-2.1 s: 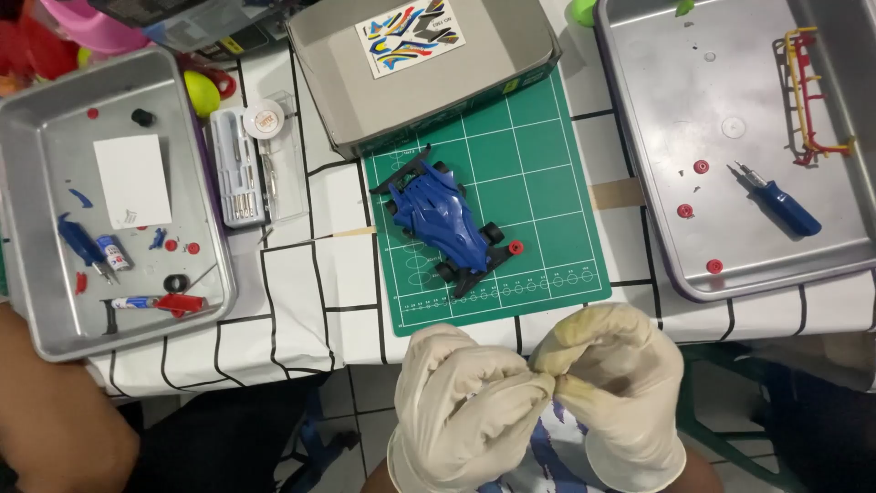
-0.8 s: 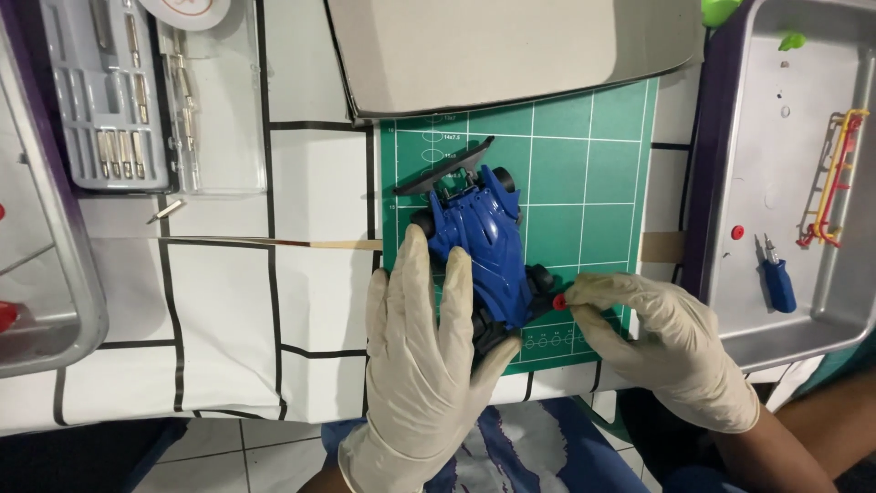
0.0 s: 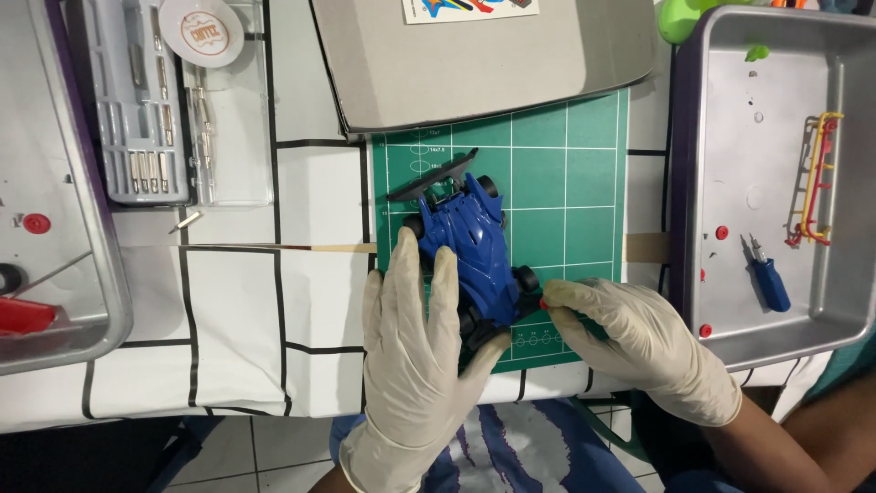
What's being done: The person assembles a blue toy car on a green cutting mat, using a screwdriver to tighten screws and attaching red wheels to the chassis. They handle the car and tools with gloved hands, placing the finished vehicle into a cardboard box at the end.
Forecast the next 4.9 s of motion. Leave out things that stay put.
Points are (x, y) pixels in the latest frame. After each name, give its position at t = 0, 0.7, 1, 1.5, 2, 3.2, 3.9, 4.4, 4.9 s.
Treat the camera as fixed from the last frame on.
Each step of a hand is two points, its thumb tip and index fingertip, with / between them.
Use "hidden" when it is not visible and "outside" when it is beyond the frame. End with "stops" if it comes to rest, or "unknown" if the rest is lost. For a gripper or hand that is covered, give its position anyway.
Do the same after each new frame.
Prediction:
blue toy car: (468, 255) (459, 253) (458, 251) (463, 249) (467, 250) (485, 271) (486, 275) (524, 314) (520, 284)
blue-handled screwdriver: (768, 279) (768, 279) (768, 279) (768, 279) (768, 279) (768, 279) (771, 277) (773, 275) (677, 332)
left hand: (516, 334)/(444, 249) (512, 341)/(444, 247) (512, 340)/(444, 249) (513, 336)/(441, 248) (513, 333)/(444, 247) (516, 336)/(444, 252) (513, 339)/(444, 254) (531, 354)/(524, 288) (554, 327)/(575, 286)
right hand: (556, 300)/(555, 286) (556, 300)/(552, 283) (555, 298)/(550, 285) (563, 307)/(559, 277) (559, 300)/(543, 271) (555, 305)/(542, 280) (731, 322)/(763, 287) (787, 300)/(794, 281) (701, 361)/(686, 324)

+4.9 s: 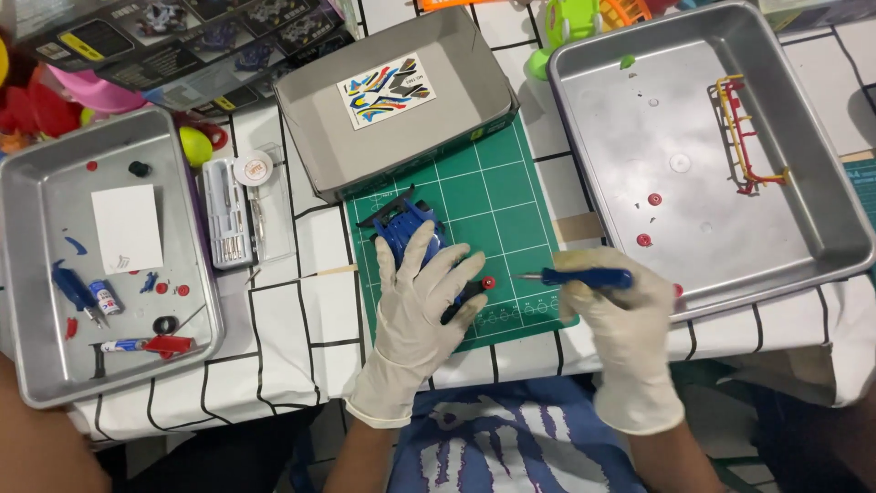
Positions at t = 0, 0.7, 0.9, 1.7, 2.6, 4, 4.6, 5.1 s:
blue-handled screwdriver: (586, 277) (512, 258) (509, 263) (492, 265) (501, 265) (508, 281) (725, 218) (689, 223)
left hand: (489, 295)/(485, 256) (493, 299)/(481, 256) (493, 297)/(480, 255) (492, 297)/(478, 256) (493, 299)/(480, 253) (493, 296)/(478, 259) (485, 314)/(463, 271) (437, 339)/(410, 324)
right hand: (559, 277)/(563, 259) (493, 263)/(488, 260) (486, 264)/(485, 253) (480, 285)/(473, 257) (488, 278)/(490, 257) (491, 297)/(501, 272) (716, 228)/(723, 229) (653, 245)/(642, 230)

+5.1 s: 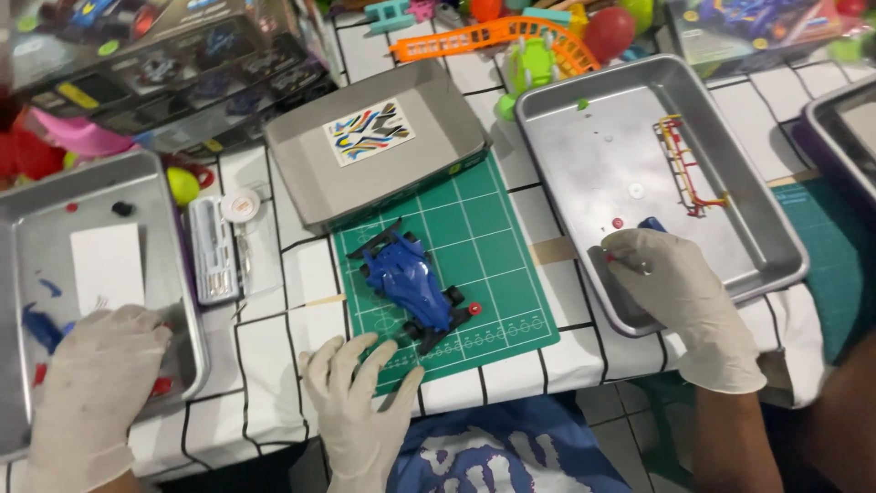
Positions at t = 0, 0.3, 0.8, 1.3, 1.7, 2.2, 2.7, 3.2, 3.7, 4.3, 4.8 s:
small red roller wheel: (609, 256) (610, 261) (638, 236) (529, 314) (455, 346) (455, 343) (453, 343) (446, 342) stops
left hand: (420, 363)/(394, 350) (420, 358)/(408, 354) (433, 350)/(427, 348) (439, 349)/(439, 341) (433, 348)/(437, 342) (438, 348)/(437, 339) (438, 359)/(437, 339) (432, 377)/(430, 343) (436, 382)/(430, 346) (445, 376)/(432, 345) (445, 377)/(434, 341)
right hand: (614, 265)/(604, 252) (614, 268)/(605, 263) (636, 246)/(635, 229) (529, 323)/(520, 309) (456, 350)/(448, 333) (458, 348)/(449, 328) (454, 345)/(447, 332) (445, 344)/(437, 330) (440, 349)/(451, 354) (439, 343)/(433, 335) (442, 343)/(437, 337)

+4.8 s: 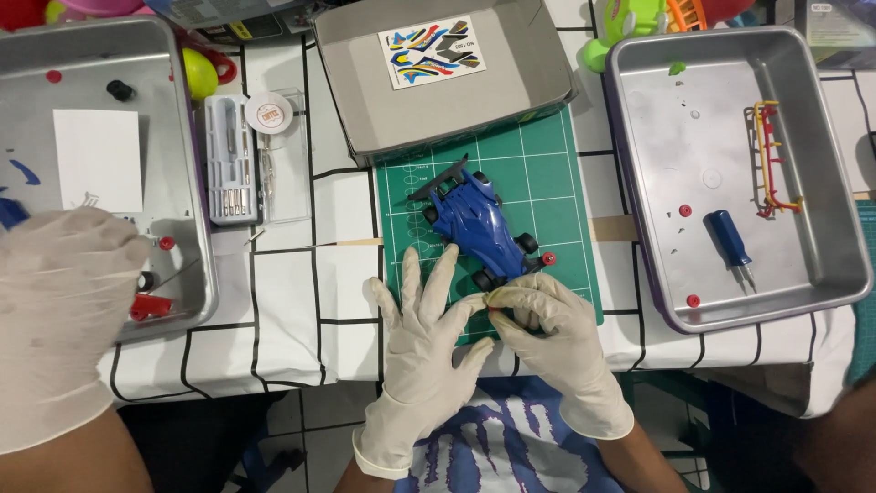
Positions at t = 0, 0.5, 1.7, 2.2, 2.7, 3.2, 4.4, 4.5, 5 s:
left hand: (486, 343)/(481, 305) (480, 344)/(481, 308) (473, 334)/(478, 302) (476, 326)/(478, 291) (438, 304)/(473, 262) (459, 272)/(490, 248) (465, 270)/(490, 244) stops
right hand: (493, 309)/(492, 302) (492, 305)/(490, 299) (516, 303)/(513, 294) (497, 306)/(500, 295) (497, 308)/(494, 294) (493, 309)/(497, 287) (494, 307)/(497, 292) (491, 307)/(492, 294) (497, 308)/(489, 308)

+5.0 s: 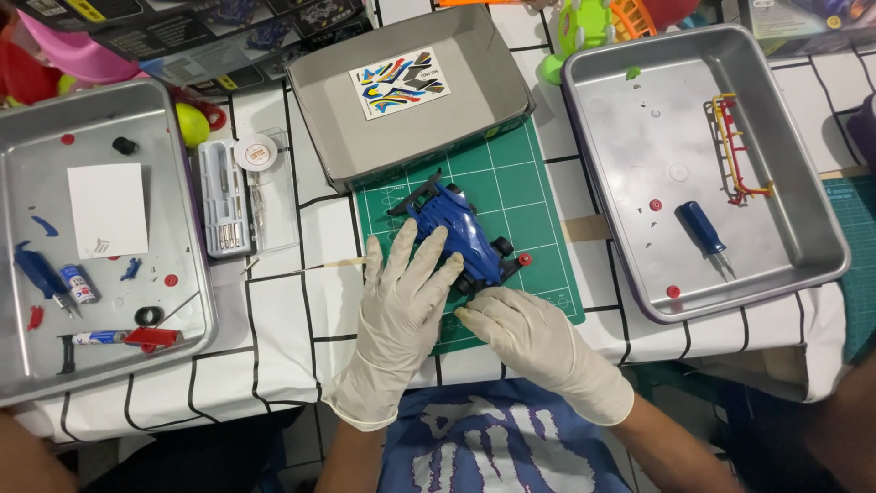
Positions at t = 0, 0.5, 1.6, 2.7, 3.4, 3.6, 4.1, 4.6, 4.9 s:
tiny metal screw: (653, 223) (653, 223) (653, 223) (653, 223) (657, 227) (658, 228) (661, 231) (476, 299) hidden
left hand: (450, 284)/(468, 256) (449, 283)/(463, 253) (448, 283)/(462, 252) (447, 281)/(464, 252) (437, 276)/(449, 247) (436, 277)/(448, 247) (436, 277)/(440, 247) (445, 289)/(447, 243) (449, 290)/(445, 241)
right hand: (472, 312)/(463, 312) (468, 331)/(464, 318) (472, 333)/(458, 314) (507, 308)/(493, 313) (688, 227)/(661, 215) (671, 226)/(656, 215) (668, 237)/(665, 221) (485, 311)/(477, 293) (463, 312)/(455, 298)

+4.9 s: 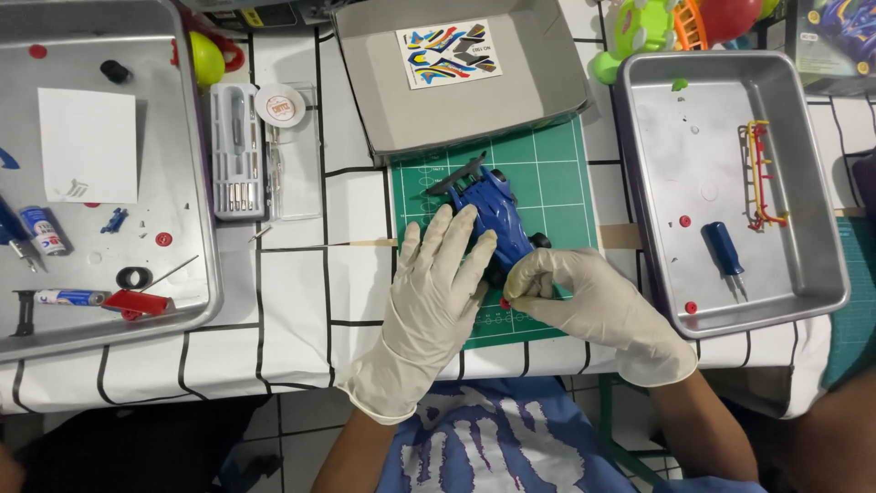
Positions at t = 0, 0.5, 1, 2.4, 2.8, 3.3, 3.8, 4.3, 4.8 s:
left hand: (487, 284)/(496, 234) (484, 284)/(495, 234) (485, 281)/(495, 235) (490, 276)/(497, 233) (504, 263)/(486, 222) (490, 280)/(495, 235) stops
right hand: (512, 311)/(506, 295) (510, 312)/(500, 296) (511, 311)/(499, 297) (510, 304)/(511, 310) (508, 309)/(513, 314) (509, 308)/(505, 305) stops

